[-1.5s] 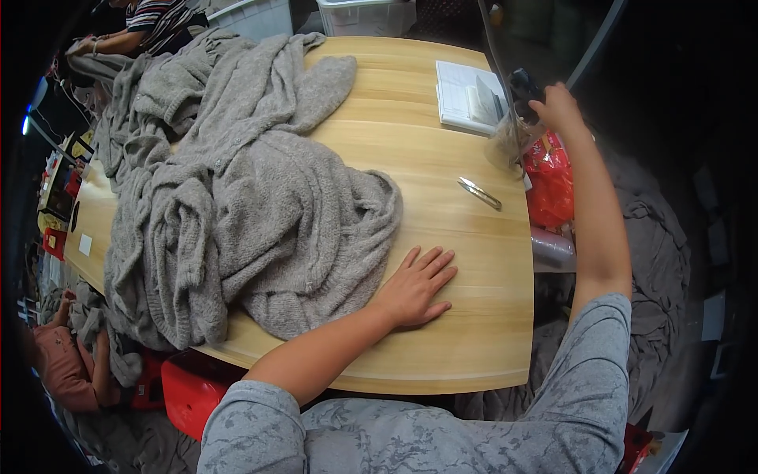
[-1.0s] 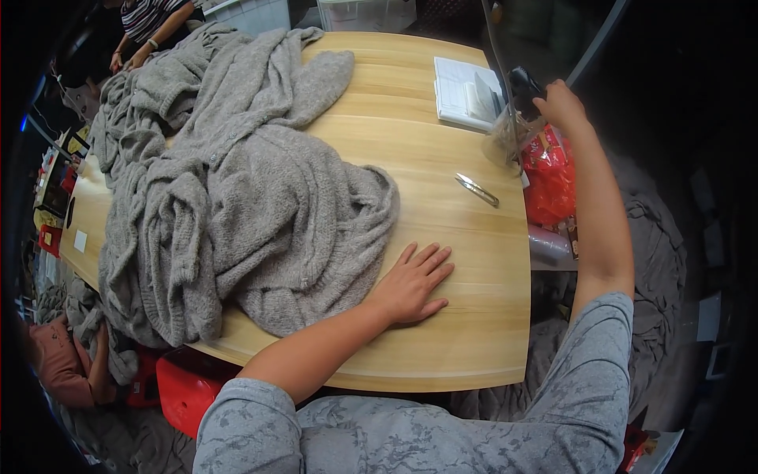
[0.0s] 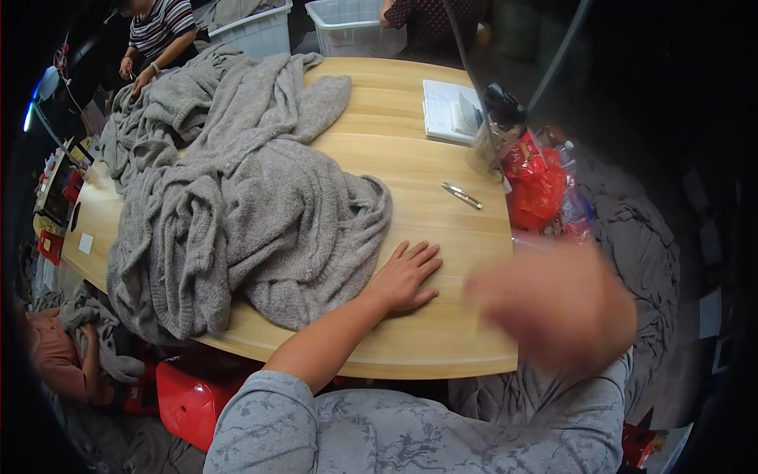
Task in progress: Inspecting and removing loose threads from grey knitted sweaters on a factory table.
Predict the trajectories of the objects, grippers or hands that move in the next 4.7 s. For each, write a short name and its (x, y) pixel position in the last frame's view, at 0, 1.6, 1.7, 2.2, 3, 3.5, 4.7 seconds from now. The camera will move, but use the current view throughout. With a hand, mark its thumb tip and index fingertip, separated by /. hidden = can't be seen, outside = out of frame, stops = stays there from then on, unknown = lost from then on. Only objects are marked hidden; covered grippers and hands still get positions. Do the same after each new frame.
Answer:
grey knitted cardigan: (302, 231) (302, 231) (302, 231) (302, 231) (302, 231) (302, 231) (268, 203)
left hand: (435, 291)/(439, 259) (340, 337)/(343, 303) (340, 337)/(343, 303) (339, 337)/(341, 303) (338, 335)/(340, 303) (339, 331)/(341, 300) (163, 210)/(158, 200)
right hand: (497, 318)/(479, 307) (522, 100)/(524, 89) (523, 97)/(524, 85) (515, 109)/(523, 98) (512, 107)/(516, 90) (525, 100)/(525, 70) (365, 404)/(369, 392)

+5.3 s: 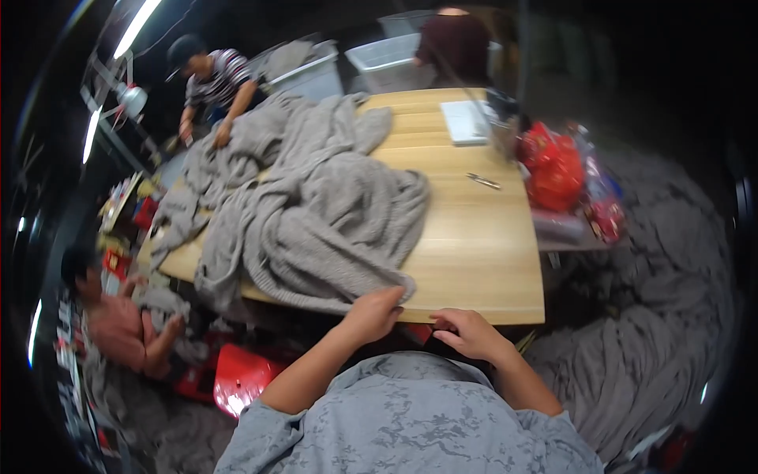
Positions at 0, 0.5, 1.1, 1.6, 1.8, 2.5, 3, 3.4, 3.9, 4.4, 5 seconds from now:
grey knitted cardigan: (338, 231) (342, 237) (331, 229) (296, 238) (382, 248) (391, 157) (368, 232) (353, 253) (335, 254) (383, 249) (386, 232)
left hand: (400, 310)/(401, 292) (379, 314)/(380, 294) (241, 275)/(236, 270) (262, 268)/(258, 246) (290, 322)/(289, 307) (170, 1)/outside (256, 200)/(259, 182) (266, 274)/(270, 271) (164, 219)/(171, 207) (169, 212)/(183, 197) (328, 284)/(321, 286)
right hand: (438, 337)/(433, 318) (393, 301)/(351, 290) (386, 247)/(362, 226) (281, 178)/(267, 165) (513, 141)/(490, 112) (579, 199)/(566, 150) (363, 304)/(367, 294) (411, 331)/(404, 314) (375, 357)/(357, 336) (617, 162)/(594, 147) (350, 257)/(345, 218)

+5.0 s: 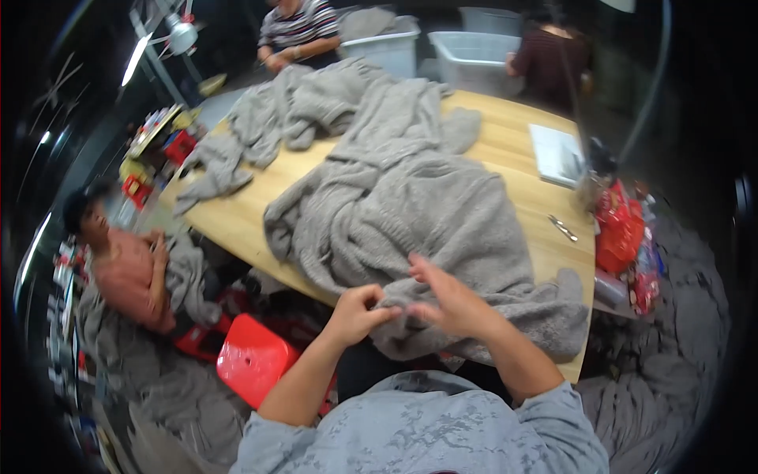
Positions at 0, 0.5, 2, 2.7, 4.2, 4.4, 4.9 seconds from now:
grey knitted cardigan: (450, 255) (447, 253) (435, 256) (436, 271) (436, 257) (427, 269) (421, 264)
left hand: (391, 311)/(381, 311) (367, 309)/(366, 308) (274, 236)/(271, 230) (311, 257)/(321, 242) (352, 297)/(353, 292) (354, 295)/(358, 290) (336, 284)/(336, 282)
right hand: (427, 292)/(432, 248) (395, 301)/(389, 272) (480, 246)/(489, 236) (512, 292)/(509, 278) (368, 288)/(376, 284) (366, 223)/(368, 223) (338, 252)/(343, 249)

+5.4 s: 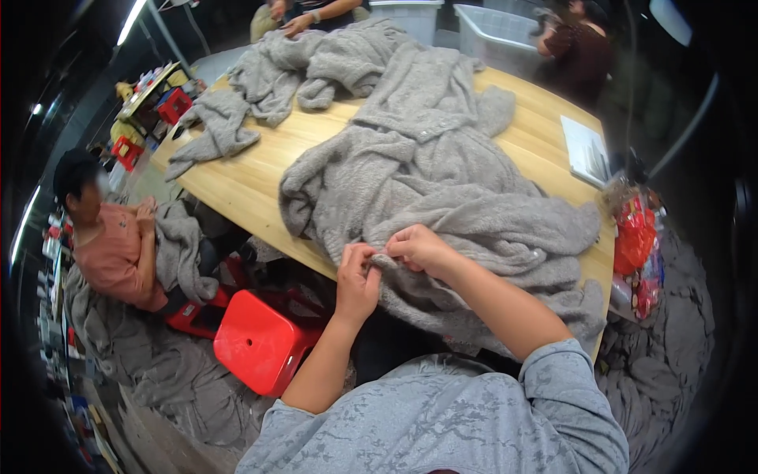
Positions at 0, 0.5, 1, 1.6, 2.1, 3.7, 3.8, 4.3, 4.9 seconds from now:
grey knitted cardigan: (480, 249) (497, 252) (501, 251) (485, 260) (486, 266) stops
left hand: (375, 262)/(374, 254) (376, 271)/(375, 264) (381, 269)/(376, 270) (387, 263)/(381, 248) (384, 266)/(378, 245) (378, 240)/(375, 218) (378, 243)/(375, 221) (404, 270)/(408, 261) (409, 286)/(405, 283)
right hand: (383, 250)/(391, 255) (386, 276)/(393, 267) (394, 265)/(398, 265) (404, 262)/(406, 252) (401, 277)/(402, 265) (437, 294)/(435, 276) (432, 297)/(430, 283) (446, 277)/(442, 262) (420, 290)/(421, 281)

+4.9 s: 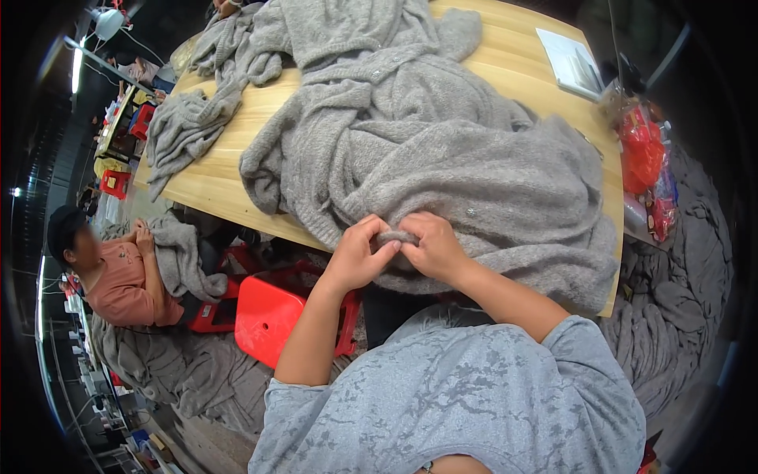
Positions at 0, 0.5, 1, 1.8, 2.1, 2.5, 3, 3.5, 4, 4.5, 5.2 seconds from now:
grey knitted cardigan: (480, 204) (483, 195) (471, 191) (477, 192) (482, 196) stops
left hand: (391, 239)/(387, 237) (389, 233)/(395, 226) (389, 232)/(392, 224) (392, 227)/(388, 218) (392, 221)/(389, 220) (388, 218)/(393, 213) (387, 217)/(390, 218) (390, 215)/(392, 218) (388, 216)/(392, 219) (388, 211)/(391, 218) (392, 220)/(393, 218)
right hand: (404, 242)/(404, 232) (404, 211)/(401, 207) (401, 215)/(404, 215) (403, 226)/(405, 219) (401, 215)/(400, 212) (404, 213)/(401, 208) (405, 214)/(400, 213) (406, 212)/(403, 210) (407, 217)/(405, 215) (405, 221)/(405, 214) (403, 213)/(404, 216)

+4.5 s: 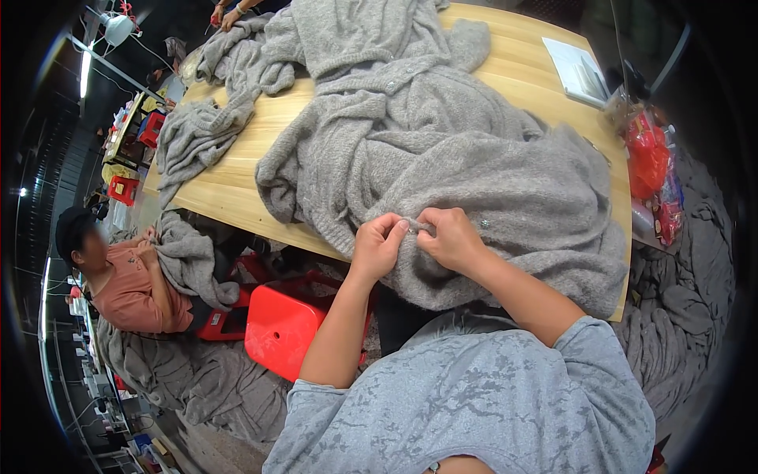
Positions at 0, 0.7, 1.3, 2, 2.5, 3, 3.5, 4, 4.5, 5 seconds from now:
left hand: (405, 222)/(407, 229) (409, 231)/(410, 230) (389, 235)/(386, 233) (439, 245)/(436, 243) (442, 258)/(442, 253) (437, 259)/(442, 251) (443, 249)/(447, 236) (447, 249)/(448, 238) (448, 239)/(446, 236) (447, 245)/(447, 245)
right hand: (422, 232)/(421, 226) (420, 225)/(421, 228) (470, 254)/(477, 249) (449, 250)/(455, 242) (457, 261)/(457, 254) (451, 238)/(456, 234) (451, 233)/(453, 240) (461, 249)/(462, 240) (461, 236)/(459, 234) (462, 237)/(461, 242)

